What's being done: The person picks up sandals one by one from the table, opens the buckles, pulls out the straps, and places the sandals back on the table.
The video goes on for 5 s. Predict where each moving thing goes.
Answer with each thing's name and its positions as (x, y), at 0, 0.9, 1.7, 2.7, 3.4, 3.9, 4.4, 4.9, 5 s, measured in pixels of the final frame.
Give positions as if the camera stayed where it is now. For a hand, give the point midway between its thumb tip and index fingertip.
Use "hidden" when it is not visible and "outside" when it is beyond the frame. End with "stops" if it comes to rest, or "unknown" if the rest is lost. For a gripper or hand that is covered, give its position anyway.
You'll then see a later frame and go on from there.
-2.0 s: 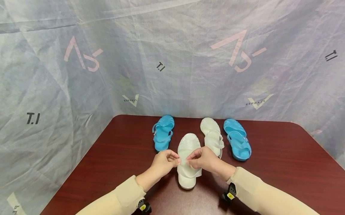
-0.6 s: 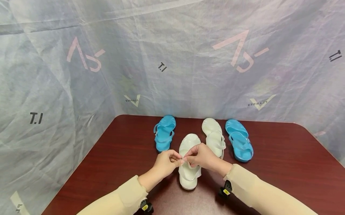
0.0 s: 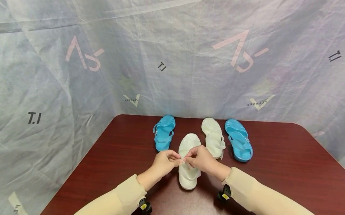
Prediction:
left hand: (182, 160) (181, 161) (180, 161) (181, 163) (184, 166) (186, 168) stops
right hand: (185, 161) (188, 161) (194, 157) (198, 151) (198, 165) (196, 169) stops

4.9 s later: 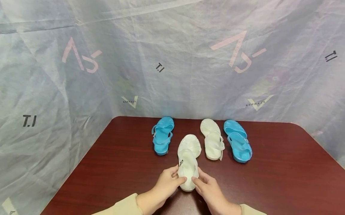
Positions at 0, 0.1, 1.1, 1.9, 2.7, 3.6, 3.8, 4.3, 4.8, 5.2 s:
white sandal: (189, 163) (188, 163) (188, 159) (188, 156) (188, 155) (188, 154) (187, 153) stops
left hand: (184, 172) (184, 171) (184, 167) (184, 165) (184, 162) (184, 161) (184, 161) stops
right hand: (194, 172) (194, 171) (194, 167) (193, 164) (193, 162) unknown

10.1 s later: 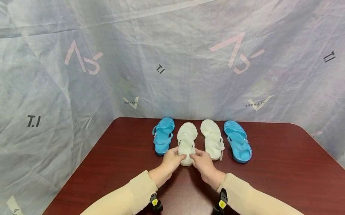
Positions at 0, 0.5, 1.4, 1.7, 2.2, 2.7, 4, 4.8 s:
white sandal: (187, 144) (187, 143) (186, 140) (186, 140) (185, 139) stops
left hand: (183, 151) (183, 150) (182, 147) (182, 146) (182, 145) (180, 144) (187, 133) (197, 133)
right hand: (194, 152) (194, 150) (193, 148) (193, 147) (192, 146) (191, 145) (200, 135) (208, 134)

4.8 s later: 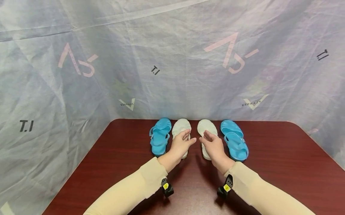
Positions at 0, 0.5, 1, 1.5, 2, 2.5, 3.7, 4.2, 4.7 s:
left hand: (193, 134) (197, 134) (201, 136) (203, 139) (208, 144) (211, 145) (210, 147) (211, 149) (210, 150)
right hand: (204, 134) (208, 133) (218, 130) (221, 136) (219, 140) (218, 143) (218, 146) stops

